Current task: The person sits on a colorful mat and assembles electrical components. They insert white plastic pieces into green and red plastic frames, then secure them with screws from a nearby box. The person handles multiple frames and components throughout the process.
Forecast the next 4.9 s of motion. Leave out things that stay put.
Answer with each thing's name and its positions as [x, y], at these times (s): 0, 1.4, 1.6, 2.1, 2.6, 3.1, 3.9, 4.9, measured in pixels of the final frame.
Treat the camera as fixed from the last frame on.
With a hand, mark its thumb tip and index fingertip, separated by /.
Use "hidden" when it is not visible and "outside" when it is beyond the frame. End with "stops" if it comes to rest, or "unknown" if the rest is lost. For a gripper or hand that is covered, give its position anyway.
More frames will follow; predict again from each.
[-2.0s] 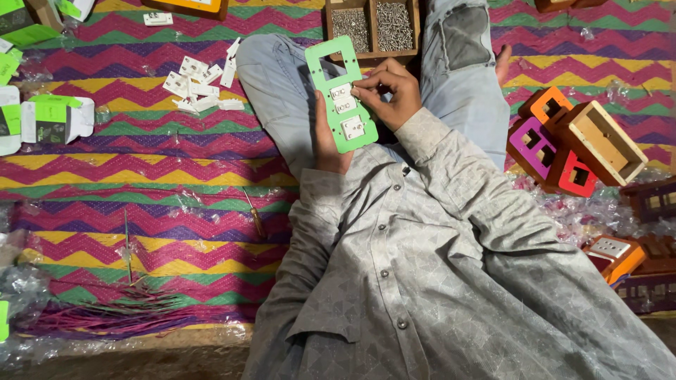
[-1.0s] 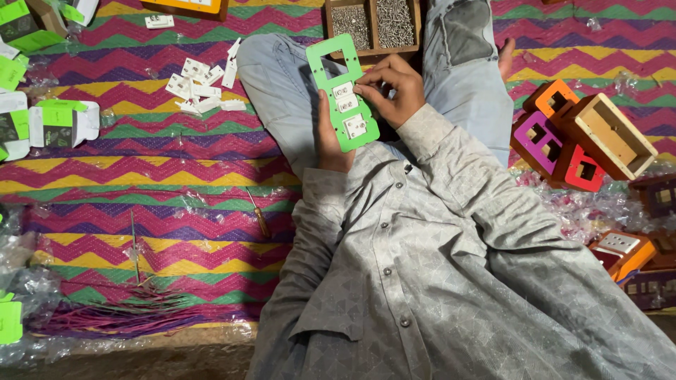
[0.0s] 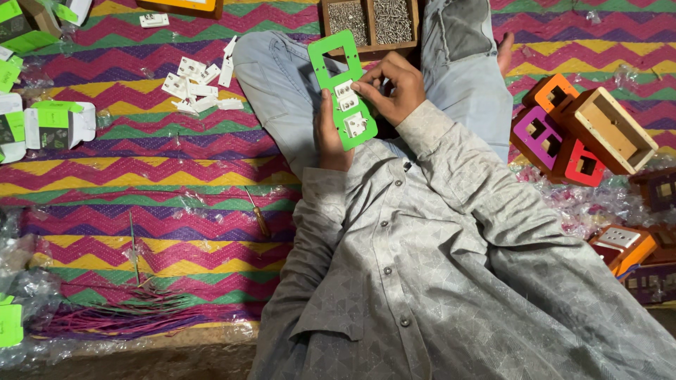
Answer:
green switchboard faceplate: [342, 91] [334, 91] [332, 92] [333, 91] [348, 98] [341, 99] [357, 108] [358, 105]
left hand: [322, 96]/[346, 88] [306, 94]/[341, 80] [306, 95]/[340, 80] [305, 96]/[340, 80] [324, 105]/[337, 75] [335, 93]/[354, 88] [359, 105]/[366, 102] [362, 101]/[368, 97]
right hand: [357, 87]/[366, 81] [356, 103]/[354, 91] [357, 101]/[351, 83] [354, 99]/[353, 85] [357, 104]/[356, 70] [362, 96]/[356, 82] unknown

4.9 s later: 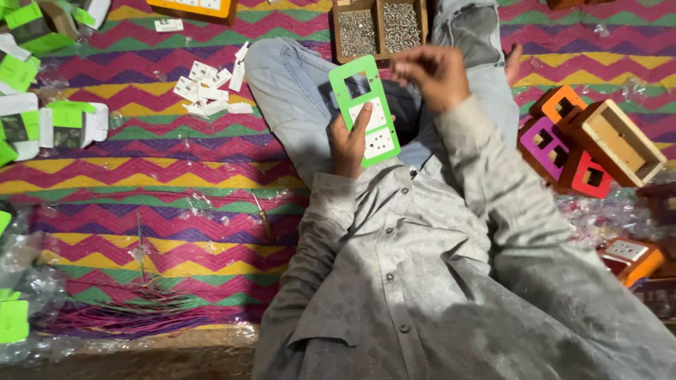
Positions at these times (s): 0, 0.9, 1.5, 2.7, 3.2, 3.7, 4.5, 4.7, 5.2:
green switchboard faceplate: [364, 111] [363, 110] [361, 110] [348, 106] [376, 84] [382, 100] [368, 95] [331, 92] [324, 98]
left hand: [369, 107]/[375, 103] [369, 108]/[371, 101] [364, 107]/[367, 101] [346, 101]/[350, 93] [371, 107]/[322, 85] [391, 118]/[373, 85] [366, 118]/[357, 101] [310, 103]/[342, 85] [298, 105]/[336, 87]
right hand: [398, 64]/[393, 59] [378, 110]/[386, 99] [380, 108]/[378, 92] [368, 118]/[371, 96] [403, 74]/[402, 80] [405, 78]/[405, 89] [448, 49]/[402, 76] [423, 46]/[402, 63] [363, 47]/[359, 36]

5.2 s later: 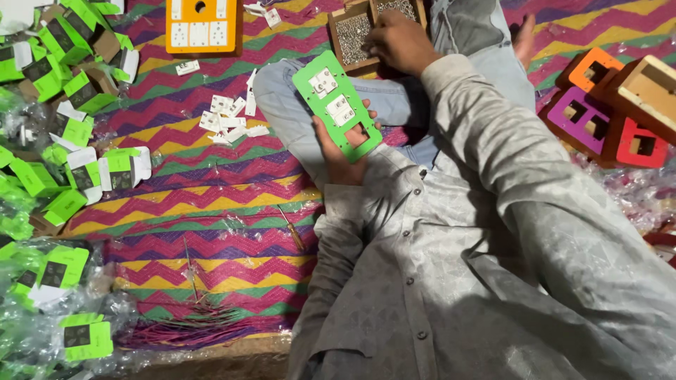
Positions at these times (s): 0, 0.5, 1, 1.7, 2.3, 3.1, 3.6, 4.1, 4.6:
left hand: [312, 118]/[347, 93] [319, 119]/[353, 96] [322, 116]/[355, 94] [321, 116]/[353, 92] [318, 115]/[352, 92] [320, 114]/[354, 91] stops
right hand: [369, 49]/[363, 39] [360, 41]/[365, 41] [367, 43]/[353, 38] [369, 46]/[372, 47] [368, 47]/[370, 50] [367, 1]/outside [388, 95]/[388, 89] [375, 110]/[370, 101] [375, 110]/[370, 100]

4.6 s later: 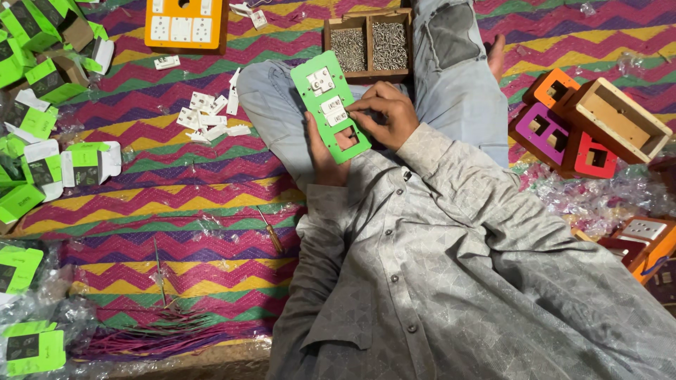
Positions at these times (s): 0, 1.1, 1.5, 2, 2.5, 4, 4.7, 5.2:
green switchboard faceplate: [331, 107] [332, 109] [332, 110] [327, 111] [325, 111] [325, 110] [349, 95] [349, 107]
left hand: [305, 117]/[330, 97] [308, 118]/[335, 100] [306, 119]/[336, 101] [301, 120]/[326, 99] [299, 118]/[331, 98] [304, 119]/[335, 99] [339, 116]/[337, 100] [354, 116]/[345, 101]
right hand: [357, 118]/[352, 107] [358, 122]/[353, 111] [355, 125]/[358, 116] [352, 133]/[344, 114] [351, 136]/[354, 123] [356, 166]/[340, 114] [397, 68]/[375, 74] [385, 79]/[387, 57]

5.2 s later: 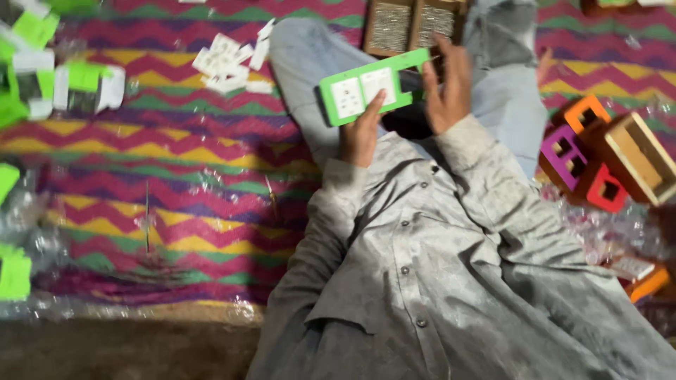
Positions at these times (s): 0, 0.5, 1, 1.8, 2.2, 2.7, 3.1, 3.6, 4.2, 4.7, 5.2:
green switchboard faceplate: [377, 87] [401, 79] [400, 73] [374, 79] [378, 81] [403, 79] [410, 82] [399, 86] [377, 84] [364, 123] [354, 108]
pile of white switches: [227, 64] [227, 64] [227, 64] [227, 64] [227, 64] [225, 77] [226, 76] [248, 111] [251, 118] stops
left hand: [379, 97]/[373, 80] [387, 80]/[392, 68] [401, 67]/[415, 56] [376, 68]/[384, 59] [390, 86]/[402, 81] [389, 111]/[398, 105] [387, 113]/[392, 106] [378, 124]/[383, 116] [372, 113]/[375, 103] [376, 129]/[378, 126] [367, 113]/[364, 101]
right hand: [424, 65]/[430, 42] [315, 107]/[312, 90] [316, 141]/[307, 108] [284, 113]/[286, 110] [278, 104]/[268, 95] [248, 90]/[216, 55] [248, 92]/[218, 71] [264, 117]/[249, 110] [249, 98]/[236, 76] unknown

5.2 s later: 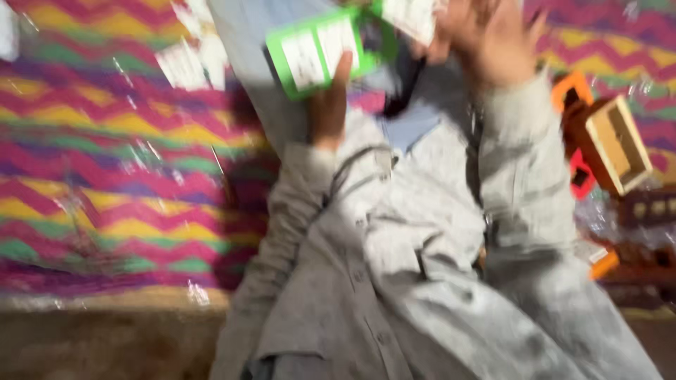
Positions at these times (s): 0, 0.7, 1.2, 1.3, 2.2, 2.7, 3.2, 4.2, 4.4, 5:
green switchboard faceplate: [333, 49] [337, 39] [341, 37] [337, 37] [343, 48] [344, 49] [342, 49] [338, 51] stops
white socket module: [410, 16] [384, 32] [389, 29] [385, 29] [384, 50] [383, 53] stops
left hand: [347, 56]/[344, 41] [354, 49]/[353, 34] [356, 51]/[354, 35] [353, 50]/[351, 32] [370, 65]/[361, 55] [369, 60]/[363, 54] [363, 57]/[357, 51] [367, 56]/[357, 41] [369, 56]/[359, 43] [364, 54]/[355, 39]
right hand: [451, 14]/outside [391, 58]/[398, 56] [389, 60]/[397, 56] [387, 61]/[391, 53] outside outside outside [391, 42]/[403, 35] [390, 44]/[405, 36] [384, 53]/[391, 41]

